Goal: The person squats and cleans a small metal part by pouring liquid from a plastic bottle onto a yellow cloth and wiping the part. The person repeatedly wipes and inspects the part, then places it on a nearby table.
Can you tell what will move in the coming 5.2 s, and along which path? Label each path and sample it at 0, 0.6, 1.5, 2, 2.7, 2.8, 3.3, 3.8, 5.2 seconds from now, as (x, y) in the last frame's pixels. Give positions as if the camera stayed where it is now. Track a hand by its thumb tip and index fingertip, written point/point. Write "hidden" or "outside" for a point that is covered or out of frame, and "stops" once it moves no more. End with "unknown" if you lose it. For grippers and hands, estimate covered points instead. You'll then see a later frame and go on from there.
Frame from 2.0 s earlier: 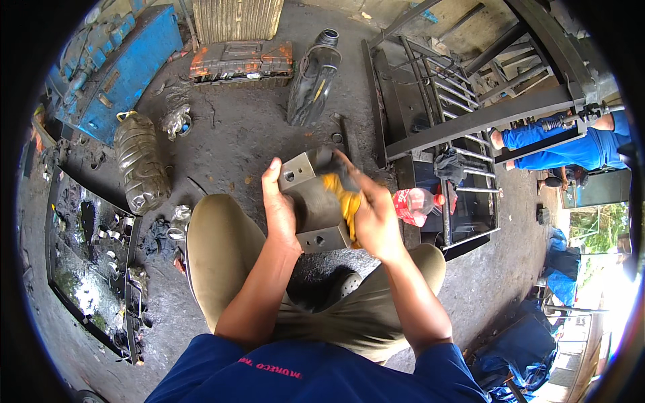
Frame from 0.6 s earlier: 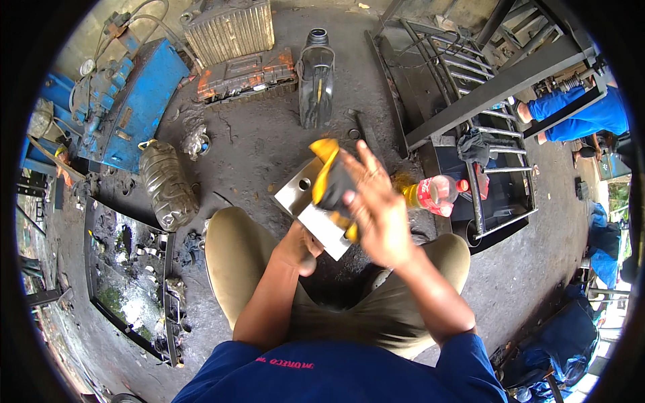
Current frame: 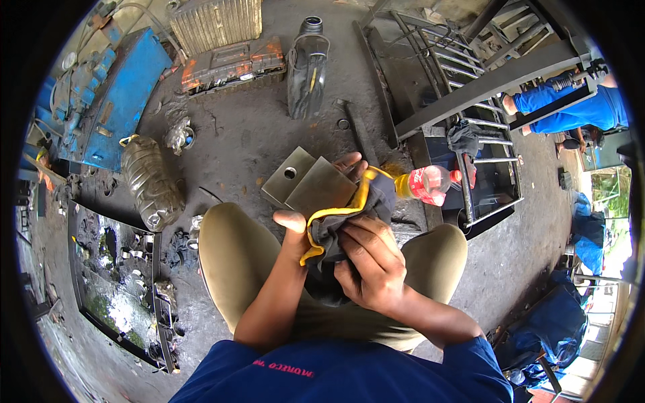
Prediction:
machined steel half-clamp block: (319, 191) (302, 180) (310, 178) (318, 202) (308, 207) (312, 209) (298, 208) (326, 196) (362, 209)
yellow and dark grey cloth: (348, 224) (333, 218) (336, 212) (408, 198) (368, 205) (379, 186) (340, 210) (447, 163) (370, 177)
left hand: (266, 221)/(340, 154) (261, 178)/(347, 159) (266, 182)/(355, 166) (263, 198)/(349, 164) (257, 241)/(333, 160) (256, 259)/(336, 167) (258, 256)/(339, 166) (375, 248)/(366, 188) (375, 259)/(383, 214)
right hand: (340, 259)/(340, 236) (333, 239)/(340, 210) (331, 249)/(335, 226) (417, 199)/(415, 178) (364, 219)/(381, 218) (383, 198)/(395, 197) (355, 238)/(360, 232) (463, 167)/(458, 155) (374, 194)/(381, 182)

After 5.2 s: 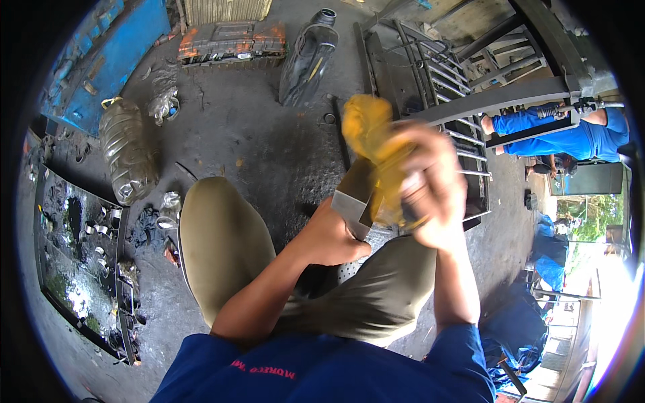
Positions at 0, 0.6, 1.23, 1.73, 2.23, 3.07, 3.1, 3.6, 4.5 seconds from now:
machined steel half-clamp block: (355, 197) (347, 231) (355, 269) (322, 211) (316, 193) (325, 214) (318, 201) (321, 190) (328, 169)
yellow and dark grey cloth: (383, 161) (337, 201) (336, 221) (319, 185) (321, 140) (328, 178) (334, 160) (302, 177) (338, 148)
left hand: (364, 247)/(376, 204) (362, 246)/(371, 211) (357, 257)/(365, 231) (338, 229)/(338, 183) (334, 232)/(338, 186) (343, 234)/(345, 188) (343, 234)/(344, 190) (337, 211)/(336, 176) (352, 221)/(354, 205)
right hand: (385, 178)/(392, 168) (334, 210)/(337, 185) (357, 228)/(349, 191) (331, 209)/(318, 177) (344, 155)/(324, 157) (341, 179)/(323, 158) (343, 166)/(325, 150) (309, 224)/(295, 191) (354, 173)/(348, 152)

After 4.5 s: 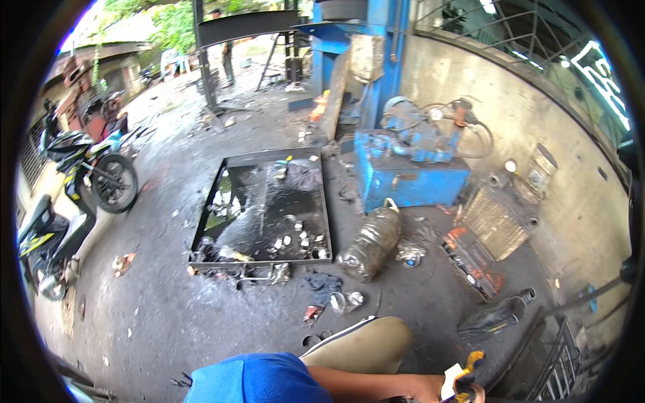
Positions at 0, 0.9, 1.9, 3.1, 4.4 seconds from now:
machined steel half-clamp block: (451, 382) (452, 384) hidden (453, 371) (424, 387)
yellow and dark grey cloth: (469, 375) (469, 373) (439, 369) (478, 378) (471, 370)
left hand: outside outside/(454, 399) (443, 323)/(470, 355) (454, 351)/(463, 350) (443, 360)/(452, 368)
right hand: (462, 393)/(469, 382) (474, 389)/(477, 379) (424, 394)/(436, 384) (461, 392)/(465, 385) (451, 399)/(467, 382)

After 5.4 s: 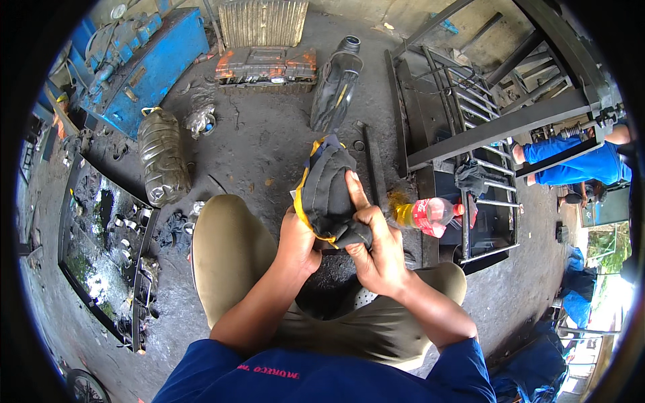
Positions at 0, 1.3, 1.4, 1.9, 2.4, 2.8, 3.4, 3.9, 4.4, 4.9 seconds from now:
machined steel half-clamp block: (319, 240) (291, 191) (324, 217) (285, 183) (292, 175) (301, 188) (319, 191) (349, 205) (338, 209) (343, 216)
yellow and dark grey cloth: (328, 191) (327, 191) (341, 175) (327, 199) (341, 201) (384, 166) (404, 155) (377, 142) (333, 171) (352, 173)
left hand: (319, 185)/(327, 172) (282, 168)/(320, 167) (304, 177)/(326, 177) (251, 153)/(290, 160) (254, 160)/(298, 160) (236, 156)/(292, 167) (288, 163)/(316, 162) (369, 209)/(358, 200) (357, 212)/(345, 207) (359, 211)/(346, 202)
right hand: (339, 234)/(354, 219) (339, 226)/(340, 185) (346, 198)/(356, 157) (337, 234)/(341, 201) (332, 248)/(335, 221) (373, 206)/(373, 190) (433, 154)/(412, 139) (389, 165)/(392, 163) (351, 184)/(354, 176) (367, 192)/(375, 182)

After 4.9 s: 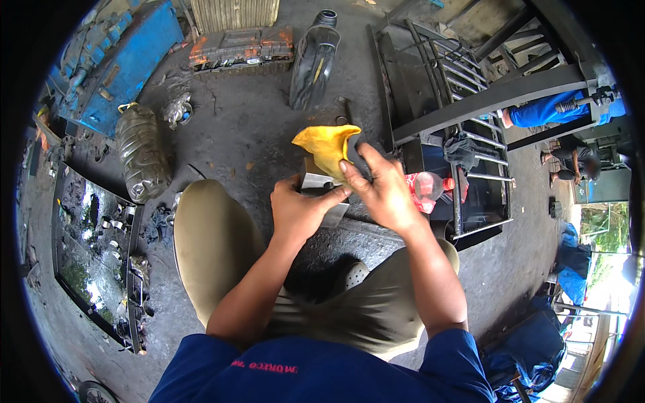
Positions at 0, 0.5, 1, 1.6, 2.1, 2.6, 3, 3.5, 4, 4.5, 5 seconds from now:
machined steel half-clamp block: (324, 195) (325, 207) (290, 184) (287, 169) (294, 183) (281, 167) (284, 166) (299, 172) (319, 185) (324, 196) (324, 212)
yellow and dark grey cloth: (329, 149) (323, 168) (314, 158) (331, 162) (336, 151) (329, 148) (353, 124) (362, 135) (386, 171) (403, 142) (334, 161)
left hand: (340, 190)/(326, 181) (343, 194)/(332, 185) (269, 152)/(301, 145) (229, 156)/(272, 148) (317, 207)/(279, 140) (235, 167)/(263, 134) (252, 189)/(265, 124) (264, 188)/(293, 128) (329, 191)/(321, 165) (328, 200)/(327, 181) (353, 219)/(347, 201)
right hand: (346, 169)/(355, 158) (339, 189)/(343, 169) (322, 219)/(323, 177) (344, 174)/(338, 158) (352, 166)/(326, 157) (317, 183)/(345, 182) (350, 145)/(330, 137) (357, 150)/(346, 136) (384, 179)/(376, 160) (417, 154)/(392, 135) (348, 169)/(356, 177)

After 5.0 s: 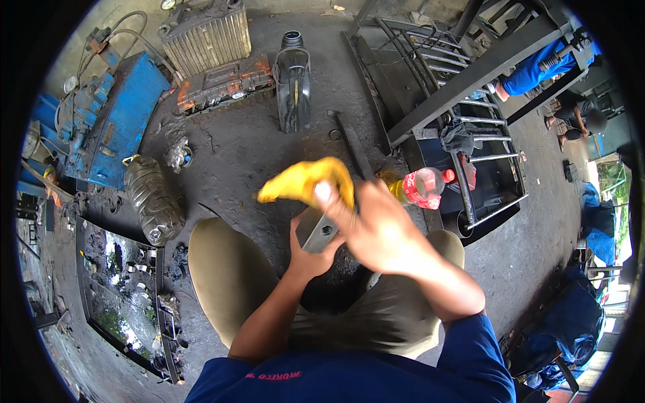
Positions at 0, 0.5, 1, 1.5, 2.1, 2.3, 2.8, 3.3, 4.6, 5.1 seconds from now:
machined steel half-clamp block: (319, 231) (336, 231) (362, 232) (363, 233) (309, 202) (297, 207) (289, 188) (282, 191) (260, 195) (267, 196)
yellow and dark grey cloth: (310, 184) (305, 205) (315, 183) (339, 170) (375, 155) (337, 183) (353, 177) (343, 172) (274, 191) (352, 187)
left hand: (350, 233)/(340, 216) (345, 218)/(339, 203) (358, 224)/(352, 214) (359, 228)/(358, 215) (310, 200)/(311, 183) (302, 194)/(300, 176) (292, 180)/(294, 172) (221, 193)/(272, 151) (216, 193)/(247, 168) (211, 194)/(250, 168)
right hand: (320, 191)/(338, 194) (321, 222)/(323, 197) (326, 192)/(353, 183) (347, 166)/(357, 176) (388, 142)/(374, 141) (349, 202)/(336, 190) (341, 194)/(331, 175) (344, 183)/(336, 161) (319, 220)/(273, 172) (364, 183)/(365, 151)

